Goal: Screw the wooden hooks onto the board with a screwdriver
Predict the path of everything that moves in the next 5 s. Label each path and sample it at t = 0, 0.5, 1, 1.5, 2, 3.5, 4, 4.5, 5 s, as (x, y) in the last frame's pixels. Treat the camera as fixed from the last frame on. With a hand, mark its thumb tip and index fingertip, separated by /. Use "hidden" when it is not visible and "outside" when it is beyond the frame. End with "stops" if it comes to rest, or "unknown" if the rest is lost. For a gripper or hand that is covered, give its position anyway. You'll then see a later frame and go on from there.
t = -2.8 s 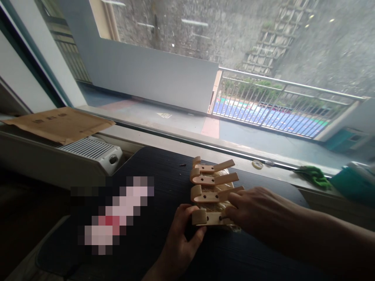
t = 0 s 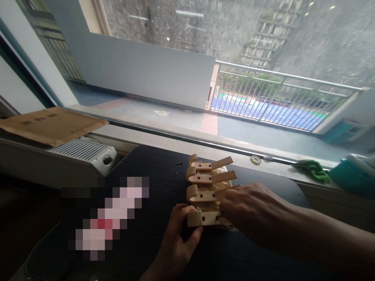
black-handled screwdriver: (223, 215) (228, 208) (227, 211) (223, 212) (227, 210) (229, 211) (229, 209) (227, 211) hidden
right hand: (237, 211)/(232, 223) (237, 209)/(233, 212) (233, 204)/(236, 211) (236, 209)/(232, 218) (234, 203)/(238, 211) (238, 209)/(240, 213) (242, 208)/(236, 218) (238, 208)/(232, 214) unknown

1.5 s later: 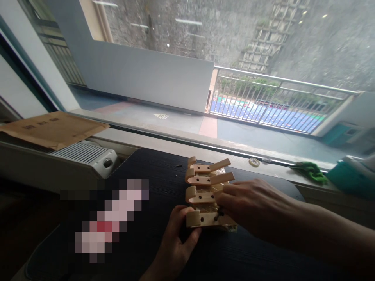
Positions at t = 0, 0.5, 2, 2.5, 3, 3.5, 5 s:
black-handled screwdriver: (221, 212) (225, 210) (228, 211) (227, 209) (225, 211) hidden (231, 214)
right hand: (234, 208)/(230, 217) (232, 203)/(236, 211) (236, 209)/(238, 213) (239, 208)/(234, 218) (236, 208)/(230, 214) unknown

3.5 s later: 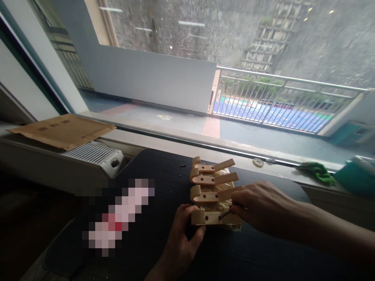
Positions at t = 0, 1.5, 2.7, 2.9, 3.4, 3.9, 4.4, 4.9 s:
black-handled screwdriver: hidden (235, 213) (229, 211) (225, 216) (229, 212) stops

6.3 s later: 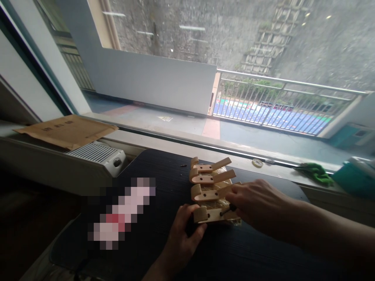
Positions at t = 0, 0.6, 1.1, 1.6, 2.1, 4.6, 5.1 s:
wooden board with four hooks: (213, 194) (213, 193) (213, 193) (212, 194) (214, 193) (224, 188) (224, 188)
left hand: (201, 223)/(201, 211) (201, 223)/(201, 210) (202, 223)/(202, 211) (202, 223)/(201, 210) (201, 221)/(201, 209) (209, 227)/(216, 223) unknown
right hand: (239, 209)/(237, 214) (237, 209)/(241, 217) (234, 209)/(237, 219) (233, 214)/(234, 223) (243, 201)/(250, 214) unknown

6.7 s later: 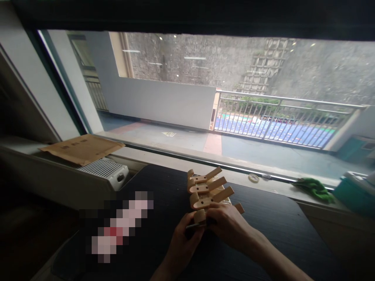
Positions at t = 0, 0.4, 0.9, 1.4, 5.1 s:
wooden board with four hooks: (211, 200) (211, 200) (212, 201) (212, 201) (219, 213)
black-handled screwdriver: (206, 223) (215, 221) (214, 234) (215, 235) hidden
left hand: (203, 226)/(205, 217) (204, 228)/(205, 217) (205, 228)/(205, 219) (204, 229)/(205, 219) (215, 246)/(223, 231)
right hand: (213, 221)/(206, 225) (221, 225)/(208, 210) (219, 234)/(204, 216) (219, 234)/(207, 216) unknown

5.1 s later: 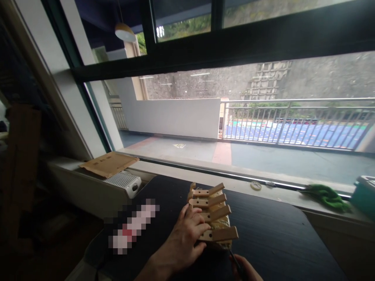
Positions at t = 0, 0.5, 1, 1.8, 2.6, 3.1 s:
wooden board with four hooks: (210, 215) (211, 215) (210, 215) (209, 216) (205, 214) (204, 210)
black-handled screwdriver: hidden hidden (250, 262) (241, 228) (210, 230) hidden
left hand: (205, 244)/(213, 231) (198, 232)/(203, 235) (197, 232)/(204, 236) (200, 234)/(206, 237) (195, 233)/(210, 219) (194, 234)/(207, 227)

